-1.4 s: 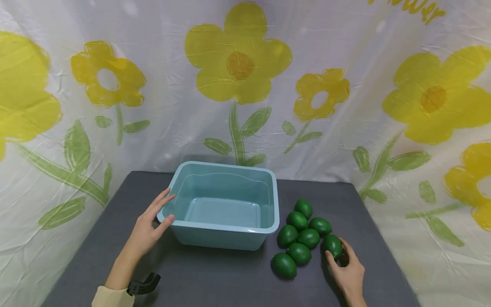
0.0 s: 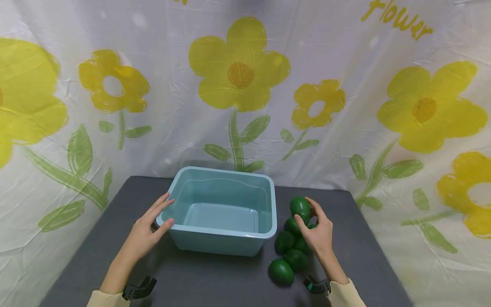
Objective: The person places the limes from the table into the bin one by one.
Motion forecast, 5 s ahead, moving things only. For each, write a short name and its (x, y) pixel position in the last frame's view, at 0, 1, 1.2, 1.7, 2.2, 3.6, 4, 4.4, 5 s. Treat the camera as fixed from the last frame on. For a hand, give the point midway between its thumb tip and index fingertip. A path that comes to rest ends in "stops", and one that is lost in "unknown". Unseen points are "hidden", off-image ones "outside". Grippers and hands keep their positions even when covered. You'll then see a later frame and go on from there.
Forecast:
green lime: (301, 209) (276, 198) (272, 198) (193, 207) stops
right hand: (296, 206) (270, 197) (267, 196) (266, 195) (270, 196) (303, 224) (309, 227) stops

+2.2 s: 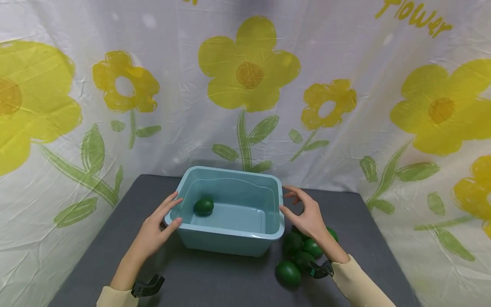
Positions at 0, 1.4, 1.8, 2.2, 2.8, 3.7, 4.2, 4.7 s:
green lime: (332, 235) (324, 232) (326, 234) (325, 234) (327, 234) (329, 215) (332, 206) (334, 198)
right hand: (278, 197) (312, 226) (317, 229) (320, 231) (320, 231) (324, 213) (328, 203) (330, 196)

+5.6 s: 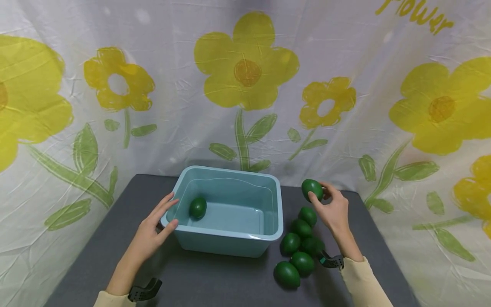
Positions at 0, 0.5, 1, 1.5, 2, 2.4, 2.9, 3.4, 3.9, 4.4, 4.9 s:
green lime: (312, 190) (303, 189) (301, 188) (292, 186) (283, 187) (274, 191) (264, 203) (218, 228) stops
right hand: (309, 188) (301, 187) (297, 186) (288, 184) (278, 185) (270, 189) (266, 190) (267, 191) (279, 187) (297, 187) (306, 194)

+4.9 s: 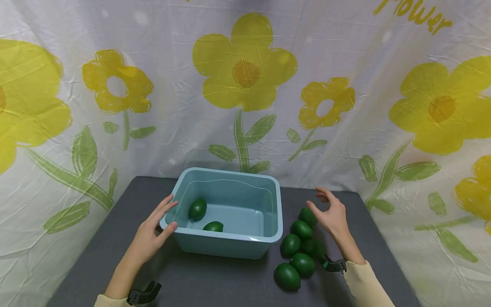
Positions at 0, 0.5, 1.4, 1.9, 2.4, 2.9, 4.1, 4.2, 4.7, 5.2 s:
green lime: (308, 217) (308, 217) (309, 215) (308, 215) (309, 216) (312, 212) (307, 191) (306, 190) (299, 187) (287, 188)
right hand: (307, 195) (311, 202) (304, 210) (303, 212) (304, 214) (306, 209) (301, 189) (300, 188) (294, 185) (281, 186)

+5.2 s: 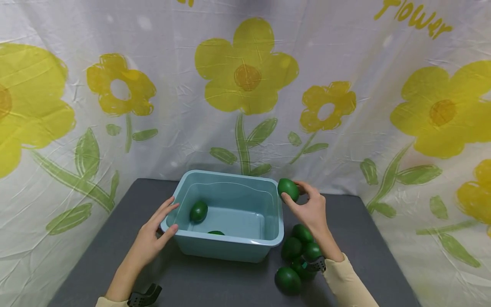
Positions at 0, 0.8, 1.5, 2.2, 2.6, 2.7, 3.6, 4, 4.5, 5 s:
green lime: (288, 190) (269, 200) (215, 213) stops
right hand: (282, 188) (264, 198) (262, 198) (272, 194) (287, 189) (290, 188) (306, 197) (307, 205) (301, 213) (299, 219)

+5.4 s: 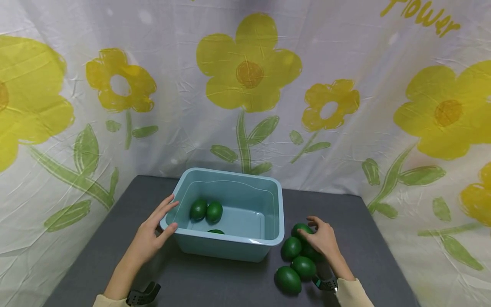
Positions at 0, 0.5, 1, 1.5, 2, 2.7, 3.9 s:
green lime: (302, 231) (301, 232) (300, 232) (303, 228) (305, 216) (312, 203) (302, 194)
right hand: (298, 223) (295, 229) (296, 230) (297, 225) (299, 213) (307, 201) (297, 191)

